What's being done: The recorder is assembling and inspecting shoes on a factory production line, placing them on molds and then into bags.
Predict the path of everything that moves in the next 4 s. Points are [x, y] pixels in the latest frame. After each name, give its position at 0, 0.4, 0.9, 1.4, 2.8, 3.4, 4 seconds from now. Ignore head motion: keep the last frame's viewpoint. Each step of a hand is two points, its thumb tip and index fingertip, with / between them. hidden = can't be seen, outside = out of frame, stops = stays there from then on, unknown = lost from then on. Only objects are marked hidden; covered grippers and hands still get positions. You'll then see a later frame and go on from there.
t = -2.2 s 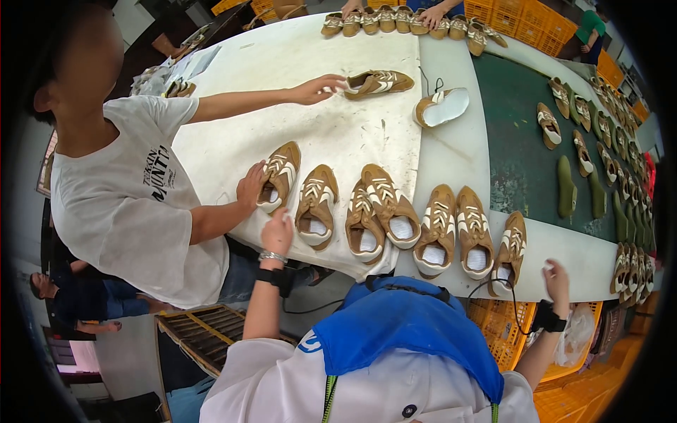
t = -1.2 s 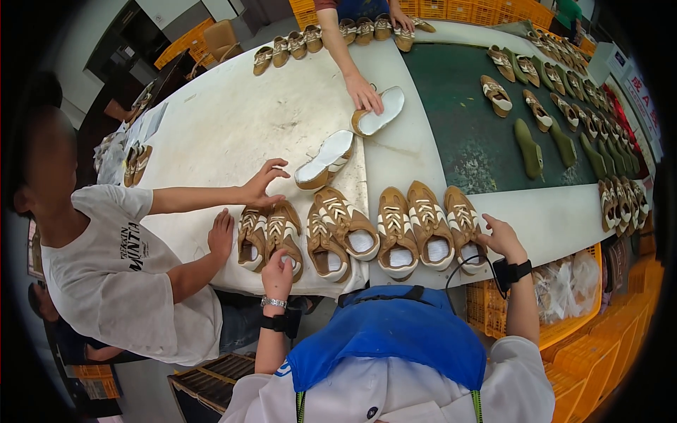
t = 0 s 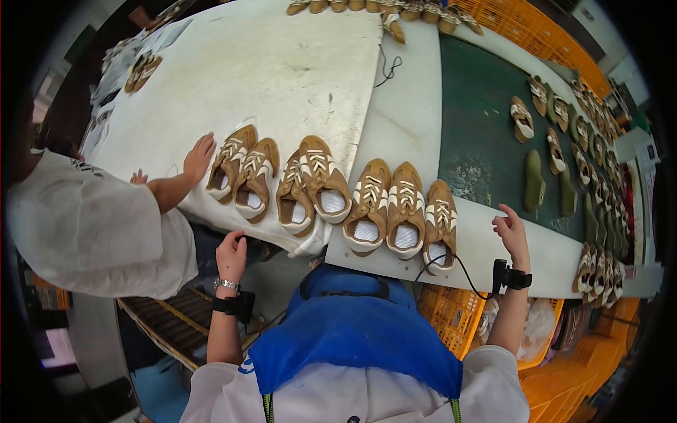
brown sneaker with white stripes: [440, 225] [440, 225] [431, 288] [392, 286] [244, 259] [287, 165] [300, 202]
left hand: [243, 241]/[242, 234] [304, 308]/[304, 304] [284, 343]/[283, 341] [288, 339]/[285, 332] [252, 283]/[258, 290] [271, 178]/[261, 196] [358, 323]/[360, 319]
right hand: [495, 219]/[499, 207] [380, 310]/[370, 298] [436, 286]/[445, 247] [428, 292]/[426, 284] [404, 312]/[398, 300] [409, 314]/[411, 303] [399, 350]/[402, 341]

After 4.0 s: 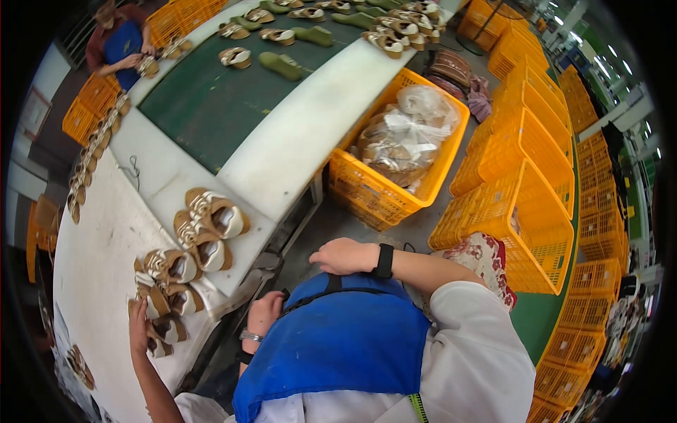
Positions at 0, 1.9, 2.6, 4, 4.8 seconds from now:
translucent plastic bag: [425, 108] [426, 110] [480, 79] [439, 156] [429, 122]
left hand: [281, 297]/[281, 294] [351, 269]/[348, 274] [403, 189]/[394, 185] [454, 169]/[440, 161] [382, 264]/[379, 268]
right hand: [324, 270]/[318, 264] [452, 133]/[450, 133] [472, 112]/[469, 114] [449, 142]/[440, 134] [447, 129]/[443, 119]

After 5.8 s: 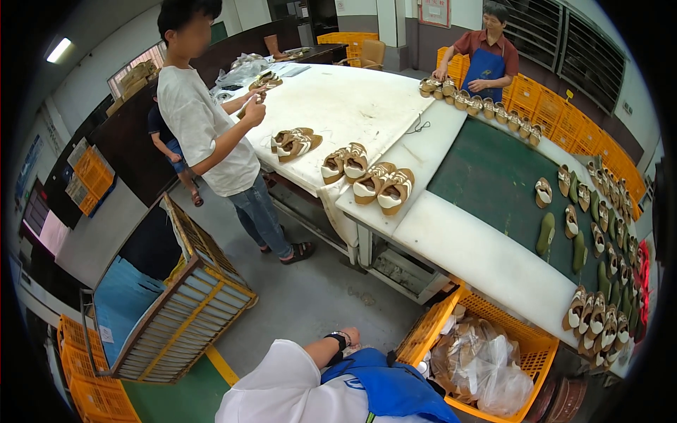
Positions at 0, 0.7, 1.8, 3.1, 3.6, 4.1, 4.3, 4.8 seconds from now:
left hand: [356, 340]/[356, 340] [351, 345]/[350, 345] [351, 335]/[350, 334] [346, 156]/[353, 156] [351, 251]/[359, 251] [377, 359]/[377, 354] [371, 350]/[370, 347] [460, 362]/[476, 357]
right hand: [431, 397]/[431, 390] [423, 414]/[424, 403] outside unknown

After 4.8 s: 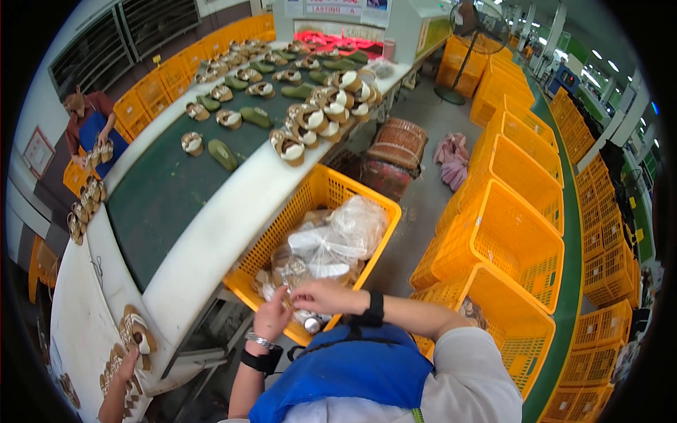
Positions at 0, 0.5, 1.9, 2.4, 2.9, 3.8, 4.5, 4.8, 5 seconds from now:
left hand: [290, 309]/[286, 291] [314, 323]/[299, 288] [316, 346]/[309, 346] [308, 349]/[302, 350] [305, 348]/[295, 351] [298, 346]/[290, 347] [297, 344]/[279, 339] [290, 346]/[266, 337] [292, 345]/[279, 343]
right hand: [302, 305]/[299, 300] [308, 321]/[303, 316] [312, 345]/[311, 344] [303, 351]/[302, 349] [297, 345]/[301, 342] [291, 342]/[298, 340] [290, 337]/[300, 335] [289, 338]/[297, 335] [290, 342]/[294, 339]

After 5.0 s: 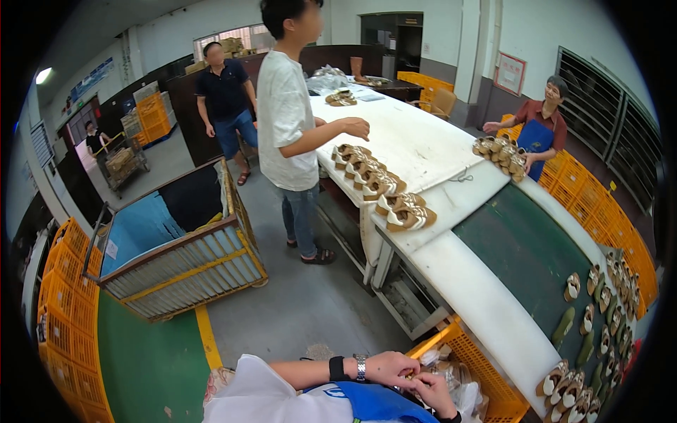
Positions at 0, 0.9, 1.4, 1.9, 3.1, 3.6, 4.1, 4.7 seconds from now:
left hand: [413, 385]/[416, 373] [415, 369]/[417, 367] [402, 376]/[416, 360] [406, 393]/[408, 382] [445, 372]/[445, 374] [440, 366]/[443, 369] [434, 392]/[438, 396] outside
right hand: [412, 381]/[411, 384] [422, 373]/[419, 381] [406, 368]/[401, 371] [407, 385]/[406, 386] [421, 377]/[417, 379] [426, 365]/[420, 365] [429, 385]/[427, 380] outside

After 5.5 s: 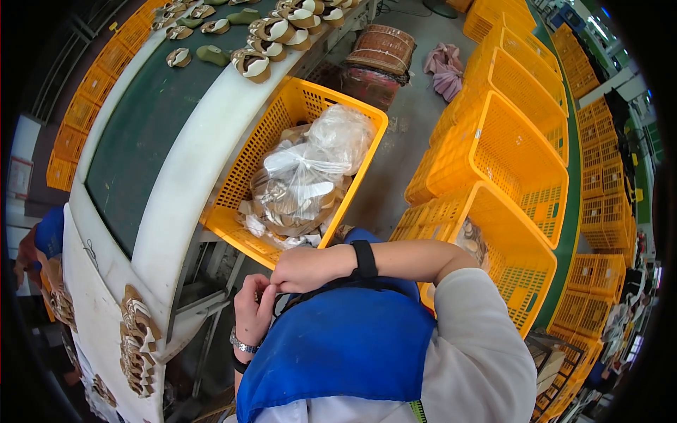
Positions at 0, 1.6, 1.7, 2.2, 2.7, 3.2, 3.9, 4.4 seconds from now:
translucent plastic bag: [341, 135] [341, 135] [341, 135] [341, 135] [338, 134] [259, 121] [254, 223] [244, 239]
left hand: [274, 285]/[268, 281] [278, 277]/[279, 278] [279, 279]/[280, 278] [232, 317]/[234, 327] [238, 293]/[238, 288] [221, 245]/[201, 221] [200, 201]/[204, 217] [189, 264]/[202, 276]
right hand: [281, 290]/[287, 285] [283, 269]/[285, 271] [283, 271]/[285, 273] [315, 166]/[316, 165] [315, 161]/[320, 155] [276, 92]/[268, 86] [285, 218]/[280, 208] [280, 234]/[251, 223]

